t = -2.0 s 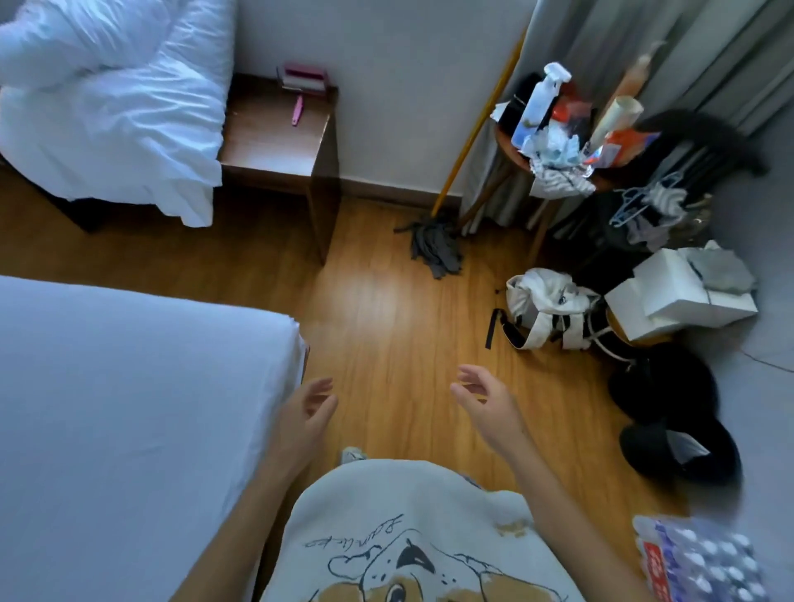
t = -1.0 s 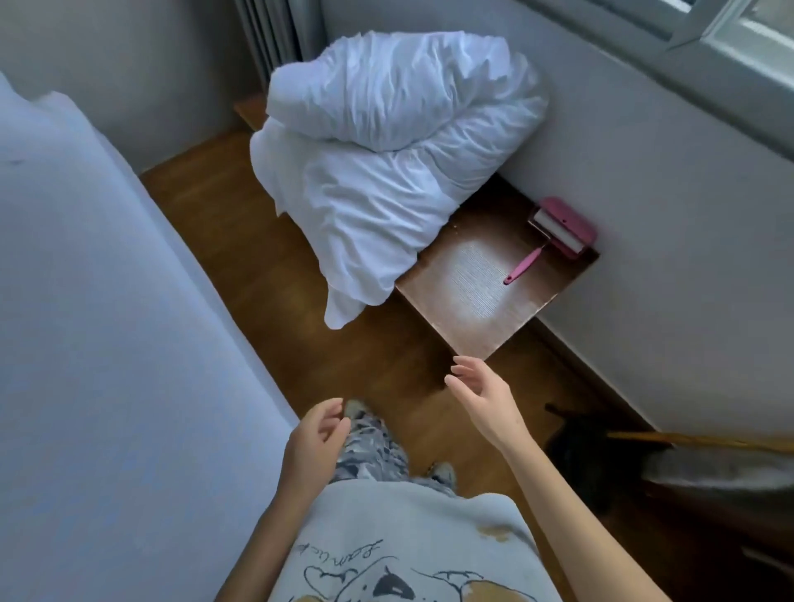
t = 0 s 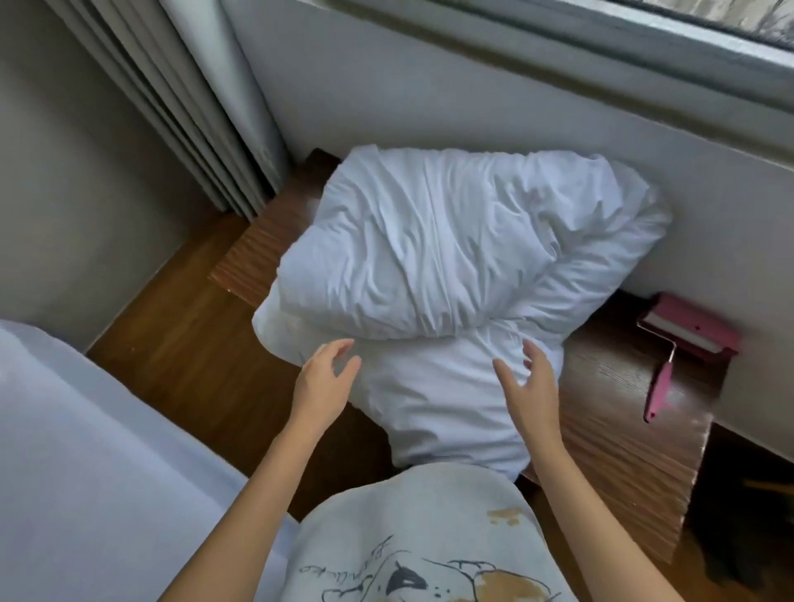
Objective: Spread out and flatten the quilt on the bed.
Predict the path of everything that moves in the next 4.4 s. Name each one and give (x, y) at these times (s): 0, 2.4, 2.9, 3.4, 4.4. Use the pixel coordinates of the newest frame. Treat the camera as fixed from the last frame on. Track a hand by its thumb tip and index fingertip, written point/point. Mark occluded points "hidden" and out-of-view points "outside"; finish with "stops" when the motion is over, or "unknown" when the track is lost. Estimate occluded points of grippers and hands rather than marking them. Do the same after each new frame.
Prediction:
white quilt: (453, 285) outside outside outside outside
right hand: (495, 359)/(522, 337) outside outside outside outside

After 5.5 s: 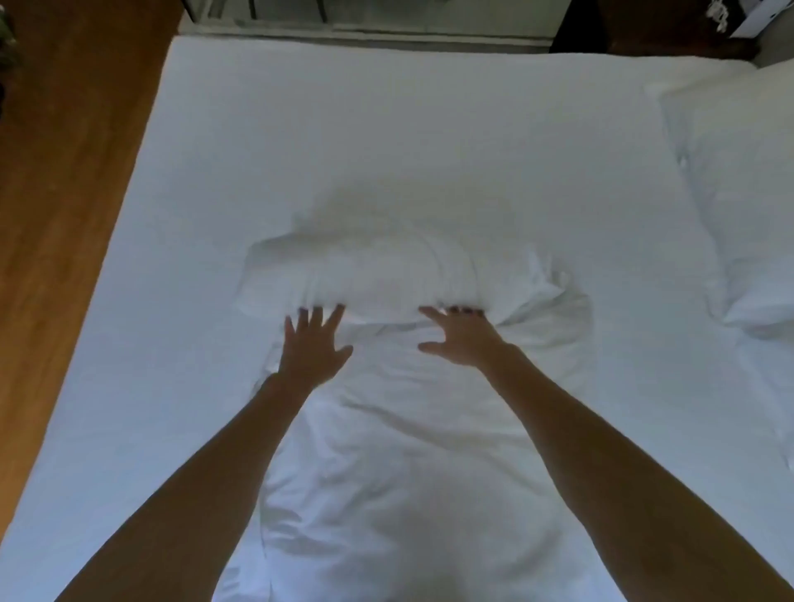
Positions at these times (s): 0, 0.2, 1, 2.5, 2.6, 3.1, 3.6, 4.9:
white quilt: (422, 410) (402, 358) (412, 396) outside outside outside outside outside
left hand: (350, 341)/(337, 296) (363, 202)/(348, 144) (397, 462)/(382, 417) outside outside outside outside outside
right hand: (418, 341)/(424, 299) (390, 190)/(421, 128) (421, 462)/(462, 440) outside outside outside outside outside

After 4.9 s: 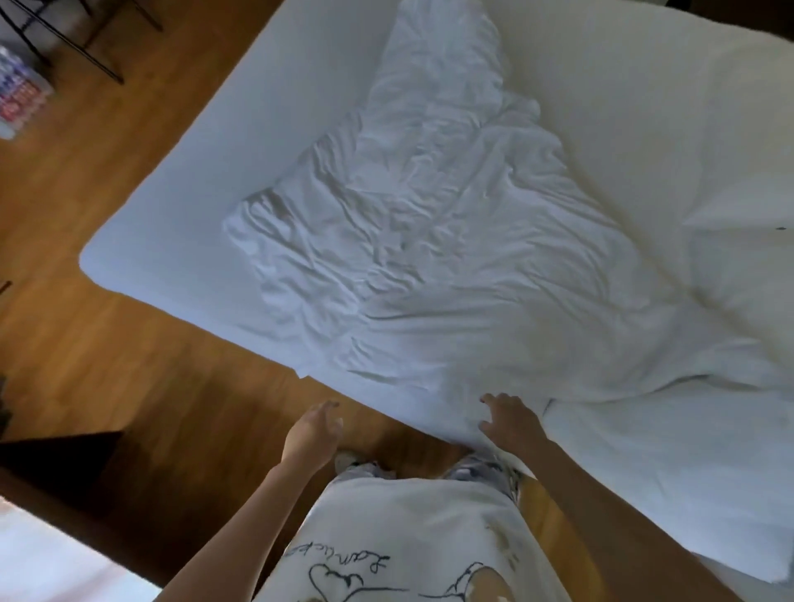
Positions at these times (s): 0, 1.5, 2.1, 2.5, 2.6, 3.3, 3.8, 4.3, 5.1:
white quilt: (459, 248) (516, 205) (502, 263) (502, 263) (502, 263) (502, 263) (502, 263) (375, 261) (364, 260)
left hand: (340, 418)/(339, 401) outside (522, 267)/(518, 253) (317, 359)/(317, 344) (268, 367)/(270, 351) (122, 298)/(132, 277) (204, 237)/(221, 210) (262, 234)/(276, 203) (216, 260)/(221, 251)
right hand: (481, 419)/(484, 397) outside (593, 337)/(604, 316) (470, 360)/(475, 342) (430, 363)/(438, 345) (287, 332)/(305, 322) (316, 269)/(346, 272) (268, 275)/(302, 266) (274, 285)/(284, 287)

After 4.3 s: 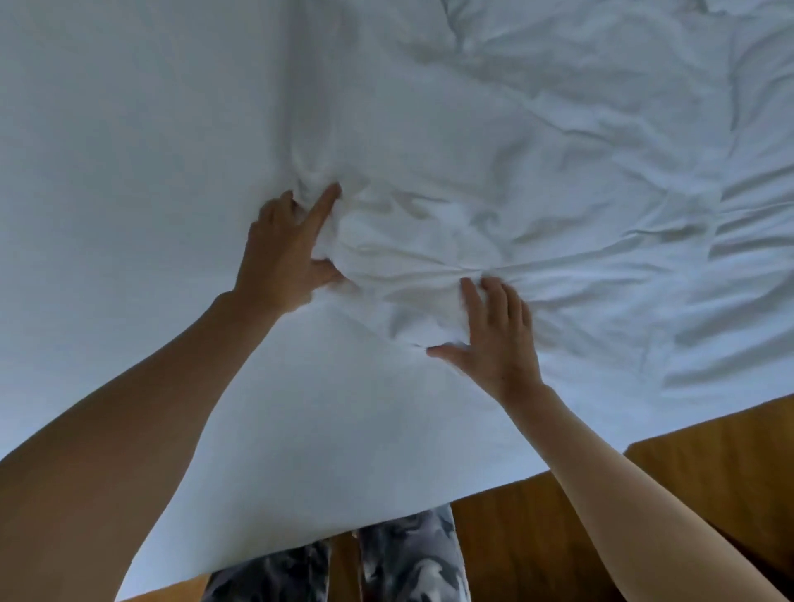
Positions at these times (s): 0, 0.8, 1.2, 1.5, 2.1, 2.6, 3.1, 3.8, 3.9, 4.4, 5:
white quilt: (558, 186) (591, 195) (567, 181) (552, 215) (580, 198) (603, 217) (554, 244) (611, 281) (617, 276) stops
left hand: (348, 274)/(329, 190) (329, 398)/(324, 373) (389, 189)/(316, 158) (375, 151)/(339, 161) (399, 278)/(404, 311) (391, 464)/(363, 388) (331, 421)/(345, 399) (443, 546)/(405, 505) (417, 542)/(375, 491) (423, 410)/(396, 361) (380, 272)/(352, 222)
right hand: (430, 343)/(473, 281) (474, 357)/(480, 344) (446, 290)/(485, 199) (435, 200)/(479, 166) (480, 266)/(496, 270) (490, 406)/(515, 398) (510, 380)/(522, 348) (595, 566)/(561, 514) (607, 519)/(582, 481) (506, 375)/(523, 331) (492, 195)/(558, 117)

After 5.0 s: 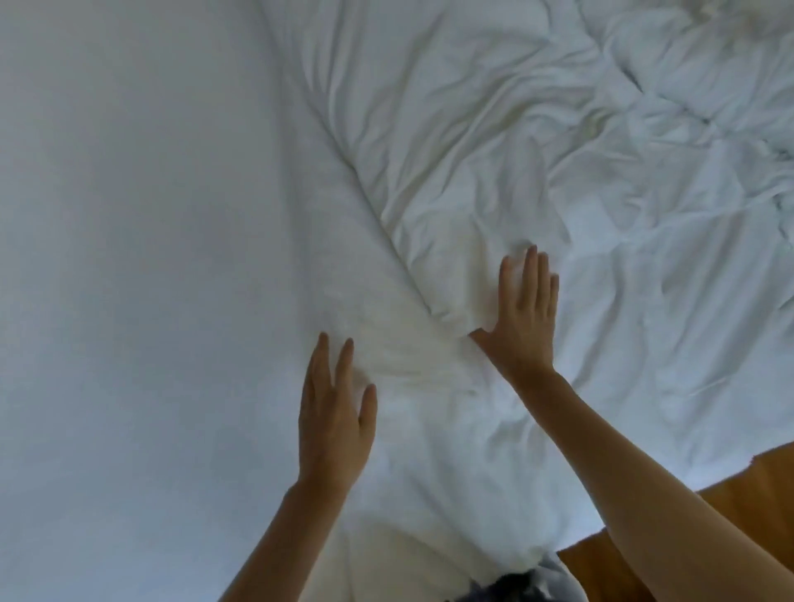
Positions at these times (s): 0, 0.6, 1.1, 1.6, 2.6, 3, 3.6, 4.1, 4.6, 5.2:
white quilt: (558, 223) (569, 98) (632, 44) (574, 213) (687, 279) (595, 333) (428, 318) (439, 224) stops
left hand: (373, 381)/(350, 340) (444, 176)/(398, 122) outside (494, 323)/(467, 298) outside/(206, 502) outside outside outside outside outside
right hand: (462, 310)/(509, 256) (501, 188)/(475, 162) outside (581, 307)/(634, 300) outside outside outside outside outside outside/(59, 97)

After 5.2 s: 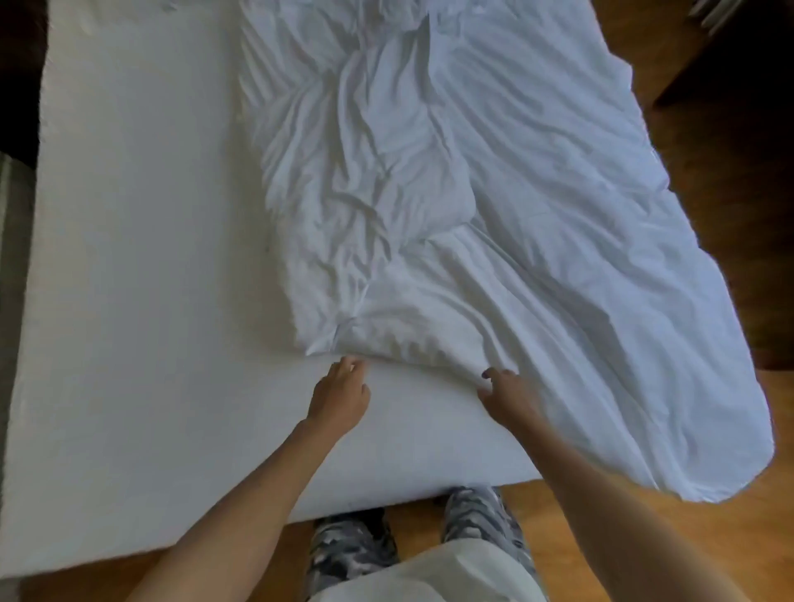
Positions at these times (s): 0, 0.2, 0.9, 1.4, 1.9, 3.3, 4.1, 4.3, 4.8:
white quilt: (496, 223) (496, 223) (417, 233) (406, 228) (378, 253) (336, 366) (271, 377) (293, 369) (247, 379)
left hand: (358, 382)/(361, 365) (358, 311)/(360, 289) (377, 254)/(366, 228) (367, 240)/(354, 237) (235, 329)/(213, 330) (189, 471)/(195, 456) (195, 401)/(202, 369) (183, 378)/(193, 367) (117, 400)/(117, 397)
right hand: (481, 387)/(485, 373) (457, 351)/(470, 334) (396, 247)/(431, 227) (400, 240)/(417, 232) (313, 377)/(333, 376) (272, 397)/(314, 397) (128, 464)/(114, 467) (201, 429)/(214, 413) (150, 369)/(174, 346)

